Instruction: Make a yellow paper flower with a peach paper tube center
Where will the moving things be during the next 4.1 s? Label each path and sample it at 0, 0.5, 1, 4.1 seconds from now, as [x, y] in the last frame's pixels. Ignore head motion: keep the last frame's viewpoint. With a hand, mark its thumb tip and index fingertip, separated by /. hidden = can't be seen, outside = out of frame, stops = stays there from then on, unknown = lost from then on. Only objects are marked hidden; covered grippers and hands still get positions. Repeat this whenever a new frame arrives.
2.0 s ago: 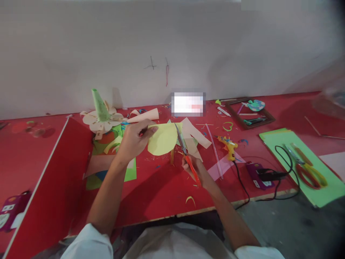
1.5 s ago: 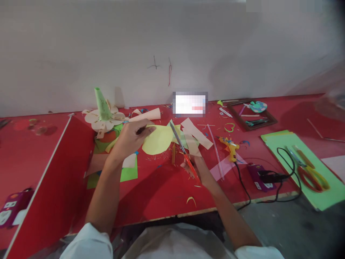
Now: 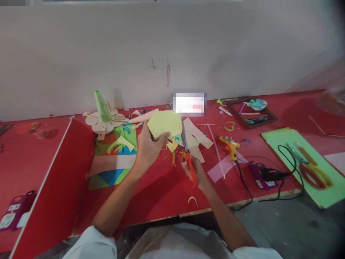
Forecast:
yellow paper flower cutout: [165, 124] [166, 124] [165, 125] [166, 141]
left hand: [170, 131]/[161, 122] [167, 131]/[160, 125] [163, 129]/[158, 126] [163, 133]/[158, 139]
right hand: [179, 159]/[183, 164] [179, 160]/[184, 164] [183, 157]/[187, 162] [186, 162]/[193, 167]

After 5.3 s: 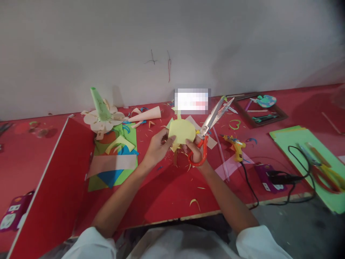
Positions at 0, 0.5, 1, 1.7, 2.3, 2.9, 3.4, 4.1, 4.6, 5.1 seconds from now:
yellow paper flower cutout: [182, 132] [176, 128] [175, 147] [145, 113] [158, 119] [157, 119] [158, 120] [165, 125] [174, 131] [173, 134]
scissors with red and yellow handles: [204, 135] [193, 140] [195, 142] [179, 146] [178, 147] [178, 146] [179, 147] [180, 150] [201, 142] [193, 141]
left hand: [176, 136]/[173, 139] [178, 137]/[174, 130] [172, 152]/[169, 153] [155, 125]/[155, 132] [161, 131]/[155, 141] [164, 131]/[161, 143] [167, 132]/[163, 146] [176, 136]/[171, 150] [177, 143]/[171, 148] [174, 144]/[166, 150]
right hand: [185, 139]/[190, 144] [176, 146]/[178, 147] [180, 149]/[179, 148] [177, 157]/[173, 159] [175, 157]/[178, 157] [175, 158]/[178, 160] [176, 158]/[175, 162] [176, 159]/[171, 163] [184, 152]/[182, 152] [186, 148]/[180, 151]

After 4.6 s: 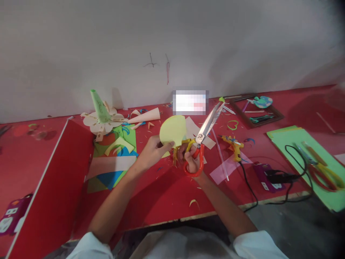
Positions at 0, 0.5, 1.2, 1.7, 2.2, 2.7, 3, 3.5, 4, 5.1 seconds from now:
yellow paper flower cutout: [173, 131] [173, 134] [154, 120] [157, 123] [159, 126] [161, 125] [171, 139] [149, 118] [149, 124] [137, 118]
scissors with red and yellow handles: [199, 142] [192, 141] [176, 148] [177, 147] [180, 147] [182, 148] [194, 145] [193, 143] [149, 166] [150, 168]
yellow paper offcuts: [166, 154] [166, 154] [166, 154] [166, 154] [166, 154] [166, 154] [166, 154] [166, 154] [166, 154] [133, 145]
left hand: [176, 143]/[170, 148] [173, 144]/[166, 150] [160, 132]/[152, 140] [167, 134]/[159, 142] [168, 132]/[165, 137] [162, 129]/[156, 137] [169, 140]/[160, 147] [152, 127]/[148, 129] [146, 129]/[144, 124] [137, 122]/[134, 127]
right hand: [183, 152]/[182, 152] [185, 148]/[179, 151] [175, 160]/[176, 162] [177, 160]/[176, 164] unknown

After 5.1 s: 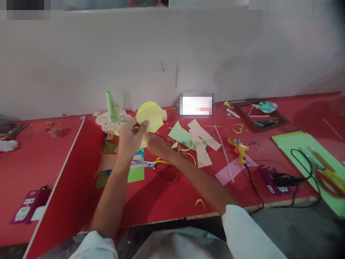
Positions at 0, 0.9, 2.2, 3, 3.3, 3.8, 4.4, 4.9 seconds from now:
yellow paper flower cutout: [150, 117] [188, 139] [185, 135] [185, 135] [187, 138] [179, 134] [152, 139] [152, 139]
peach paper tube: [163, 115] [163, 115] [163, 115] [163, 115] [163, 115] [163, 115] [157, 116] [157, 108]
yellow paper offcuts: [143, 142] [123, 144] stops
left hand: [150, 121]/[147, 125] [186, 140]/[179, 144] [167, 132]/[166, 132] [164, 125]/[166, 125] [177, 139]/[177, 129] [165, 134]/[171, 126] [148, 122]/[148, 110] [155, 116]/[154, 104]
right hand: [147, 139]/[142, 136] [187, 139]/[182, 135] unknown

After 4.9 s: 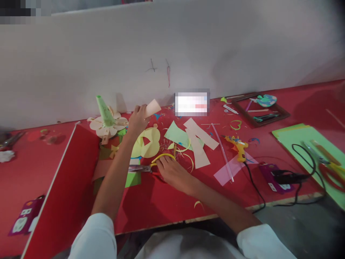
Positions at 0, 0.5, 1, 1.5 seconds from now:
scissors with red and yellow handles: [152, 168] [197, 138] [200, 135] [202, 135]
peach paper tube: [148, 111] [157, 131] [161, 128] [165, 135]
left hand: [148, 118]/[147, 106] [150, 132]/[160, 125] [170, 134]/[180, 133] [159, 138]/[162, 135]
right hand: [164, 168]/[159, 165] [182, 144]/[190, 144] [184, 140]/[190, 142] [181, 144]/[189, 144]

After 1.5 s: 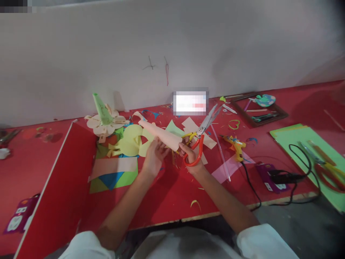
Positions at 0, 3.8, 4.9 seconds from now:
scissors with red and yellow handles: [198, 136] [179, 156] [178, 157]
peach paper tube: [162, 135] hidden [127, 111]
right hand: [179, 144]/[187, 144] [177, 162]/[182, 164] [176, 171]/[181, 166]

